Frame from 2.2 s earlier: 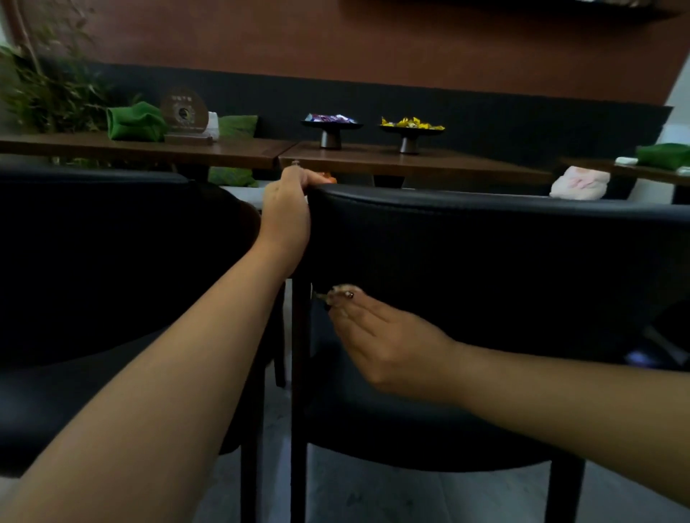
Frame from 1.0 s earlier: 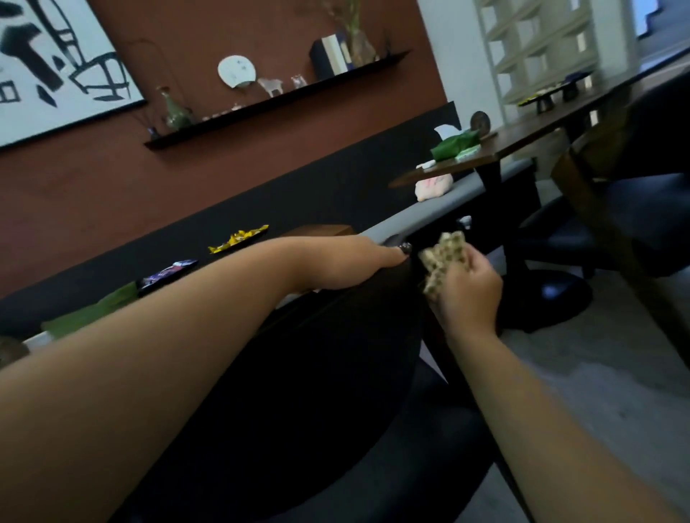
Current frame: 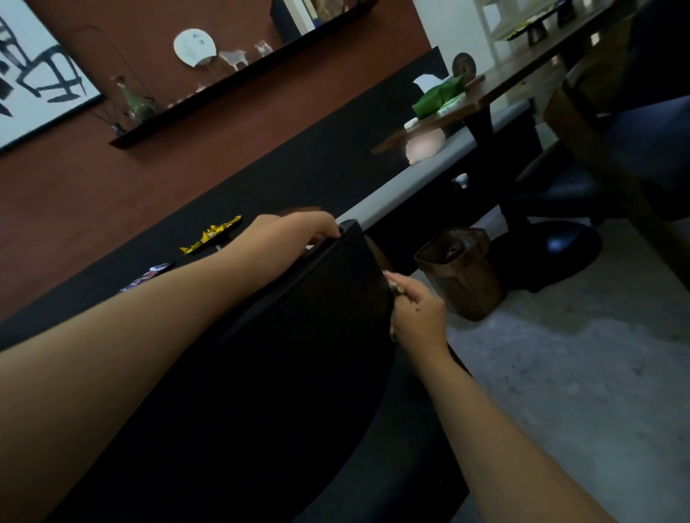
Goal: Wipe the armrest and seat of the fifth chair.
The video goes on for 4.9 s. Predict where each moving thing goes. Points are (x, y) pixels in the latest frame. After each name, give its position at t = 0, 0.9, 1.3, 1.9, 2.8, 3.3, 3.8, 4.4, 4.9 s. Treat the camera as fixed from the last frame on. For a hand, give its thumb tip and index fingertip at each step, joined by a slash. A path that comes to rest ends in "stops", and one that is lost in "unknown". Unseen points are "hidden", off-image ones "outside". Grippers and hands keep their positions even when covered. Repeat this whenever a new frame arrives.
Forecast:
green checkered cloth: (395, 291) (397, 301) (398, 341) (363, 223) (384, 285) (371, 264) (293, 260) (379, 335) (371, 356)
left hand: (336, 227)/(338, 236) (336, 228)/(331, 248) (336, 225)/(330, 240) (340, 222)/(329, 256) (353, 512)/(365, 490) outside/(292, 483) outside/(285, 469) outside/(289, 468) (317, 522)/(296, 482)
right hand: (399, 299)/(381, 274) (401, 306)/(388, 285) (404, 343)/(394, 321) (366, 241)/(366, 197) (384, 310)/(381, 274) (371, 291)/(372, 252) (308, 284)/(305, 230) (387, 331)/(395, 299) (375, 385)/(389, 328)

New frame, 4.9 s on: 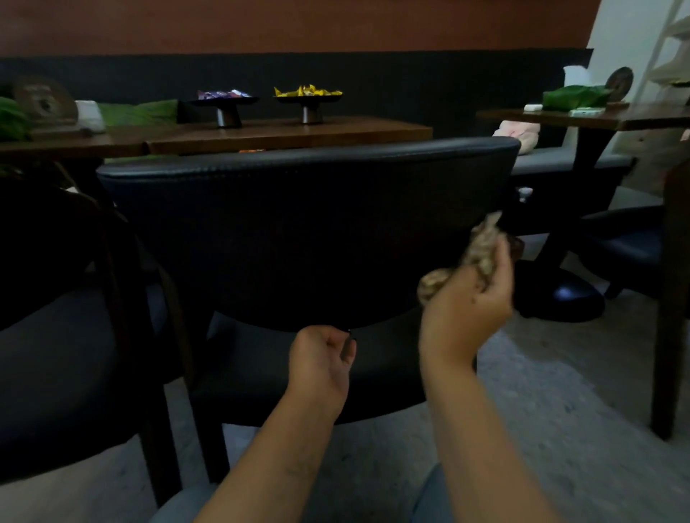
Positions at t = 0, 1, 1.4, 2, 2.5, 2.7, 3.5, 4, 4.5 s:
green checkered cloth: (478, 250) (354, 269) (336, 313) (272, 293) (180, 183) (238, 291) (201, 293) (178, 294) (146, 263)
left hand: (345, 345)/(341, 312) (343, 345)/(339, 305) (349, 348)/(346, 312) (274, 337)/(277, 302) (249, 336)/(253, 294) (249, 332)/(257, 296) (243, 358)/(256, 309) (232, 357)/(238, 310) (235, 355)/(233, 324)
right hand: (471, 271)/(504, 239) (381, 304)/(351, 288) (369, 334)/(348, 327) (291, 326)/(274, 313) (217, 232)/(187, 214) (256, 320)/(240, 308) (175, 295)/(167, 281) (172, 336)/(185, 323) (143, 307)/(142, 279)

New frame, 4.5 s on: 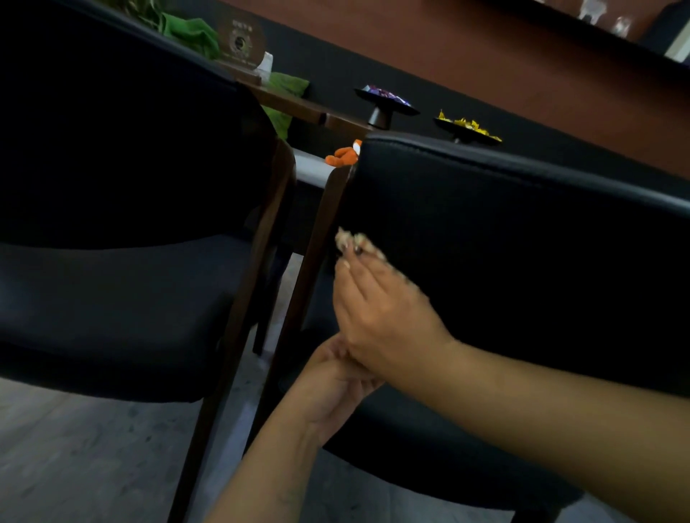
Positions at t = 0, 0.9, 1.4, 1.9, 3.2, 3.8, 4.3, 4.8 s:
green checkered cloth: (358, 244) (327, 348) (351, 383) (468, 428) (330, 388) (296, 402) (312, 419) (355, 445)
left hand: (385, 378)/(393, 342) (274, 390)/(274, 367) (303, 396)/(294, 365) (317, 411)/(313, 377) (238, 437)/(253, 376) (232, 435)/(236, 385) (242, 430)/(250, 388) (277, 407)/(280, 366)
right hand: (343, 290)/(335, 255) (303, 372)/(302, 335) (347, 429)/(335, 389) (484, 467)/(460, 433) (338, 401)/(332, 364) (284, 447)/(275, 437) (310, 469)/(302, 462) (355, 475)/(354, 478)

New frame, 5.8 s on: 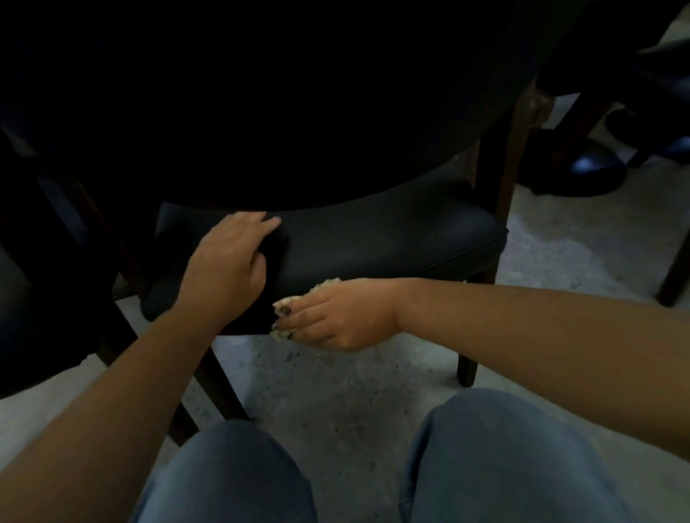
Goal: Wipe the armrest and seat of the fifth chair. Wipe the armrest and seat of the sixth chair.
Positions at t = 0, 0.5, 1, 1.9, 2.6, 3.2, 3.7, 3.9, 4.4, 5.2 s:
green checkered cloth: (300, 304) (505, 236) (336, 306) (428, 221) (190, 252) (288, 260) (248, 237) hidden outside outside
left hand: (251, 257)/(267, 224) (260, 256)/(282, 227) (264, 256)/(284, 224) (183, 264)/(177, 237) (143, 287)/(148, 234) (145, 293)/(160, 236) (119, 204)/(149, 186) unknown
right hand: (322, 331)/(312, 330) (500, 248)/(517, 219) (334, 310)/(354, 304) (436, 235)/(435, 214) (161, 280)/(165, 243) (323, 288)/(291, 262) (253, 247)/(177, 182) unknown

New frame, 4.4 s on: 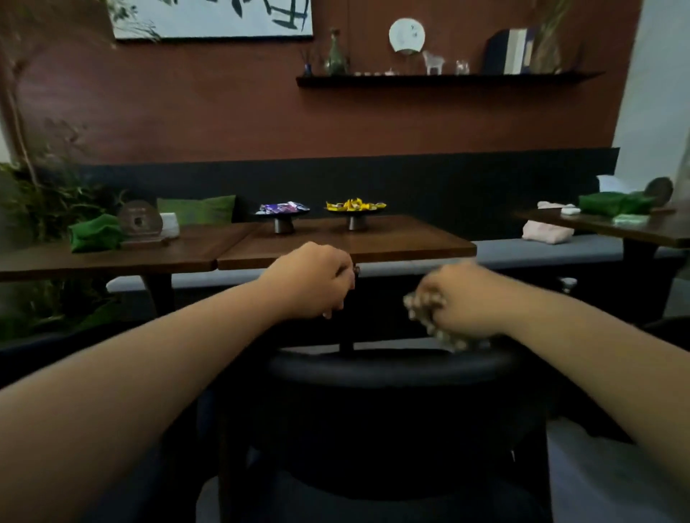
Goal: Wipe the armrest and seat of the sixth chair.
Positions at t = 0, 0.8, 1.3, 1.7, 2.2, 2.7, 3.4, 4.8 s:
green checkered cloth: (429, 315) (427, 344) (426, 370) (423, 375) (583, 312) (587, 329) outside (418, 300)
black chair with wooden armrests: (388, 437) (388, 437) (388, 437) (388, 437) (388, 437) (370, 446) outside outside
left hand: (354, 267)/(352, 288) (371, 327)/(363, 347) (360, 422)/(344, 432) (376, 434)/(361, 450) (507, 341)/(494, 404) (509, 344)/(527, 409) outside (407, 309)/(409, 309)
right hand: (432, 320)/(421, 315) (437, 352)/(443, 341) (438, 372)/(439, 375) (429, 375)/(432, 375) (530, 317)/(604, 304) (533, 346)/(543, 340) outside (437, 281)/(441, 298)

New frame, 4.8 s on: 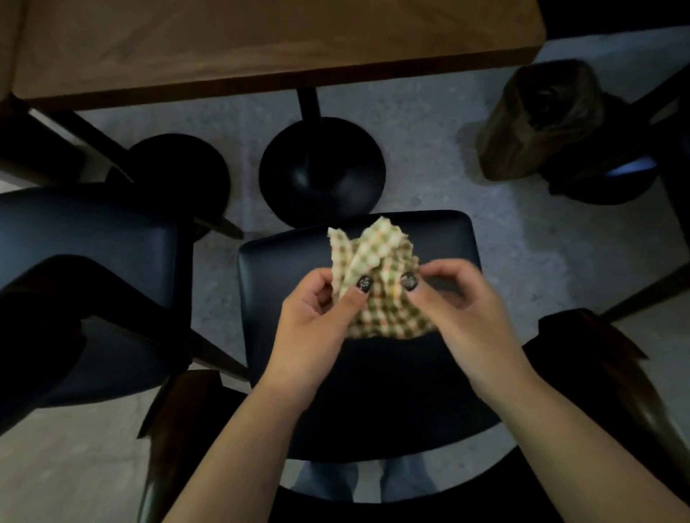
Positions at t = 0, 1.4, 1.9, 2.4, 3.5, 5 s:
green checkered cloth: (377, 283) (370, 281) (345, 273) (267, 242) (379, 223) (254, 277)
left hand: (360, 288)/(364, 281) (304, 283)/(346, 286) (226, 274)/(237, 253) (231, 290)/(212, 270) (313, 294)/(334, 243) (233, 340)/(247, 317)
right hand: (408, 287)/(413, 273) (418, 301)/(410, 293) (347, 263)/(349, 257) (258, 265)/(246, 245) (366, 246)/(359, 223) (248, 313)/(238, 299)

